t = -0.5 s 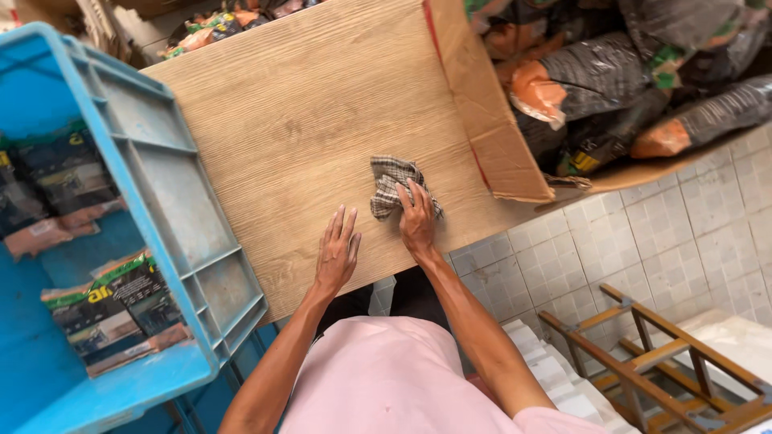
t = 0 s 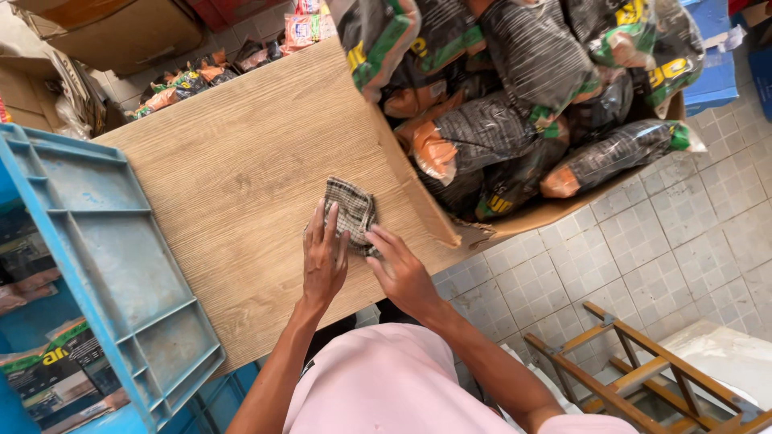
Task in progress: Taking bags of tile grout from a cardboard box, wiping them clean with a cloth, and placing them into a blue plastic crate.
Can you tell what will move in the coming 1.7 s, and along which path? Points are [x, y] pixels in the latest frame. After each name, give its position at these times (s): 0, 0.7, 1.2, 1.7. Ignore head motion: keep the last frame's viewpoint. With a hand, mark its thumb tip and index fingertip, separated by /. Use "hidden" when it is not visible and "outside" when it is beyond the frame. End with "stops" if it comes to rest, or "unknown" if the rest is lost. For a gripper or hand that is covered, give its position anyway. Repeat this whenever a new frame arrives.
checkered cloth: [347, 212] [332, 216] stops
black grout bag with orange and green ends: [475, 135] [479, 141] [471, 151] [445, 200]
left hand: [347, 233]/[337, 205] [464, 182]/[484, 122] [446, 155]/[474, 122] [395, 228]/[420, 201]
right hand: [369, 257]/[364, 232] [497, 157]/[484, 120] [502, 145]/[476, 120] [460, 230]/[450, 218]

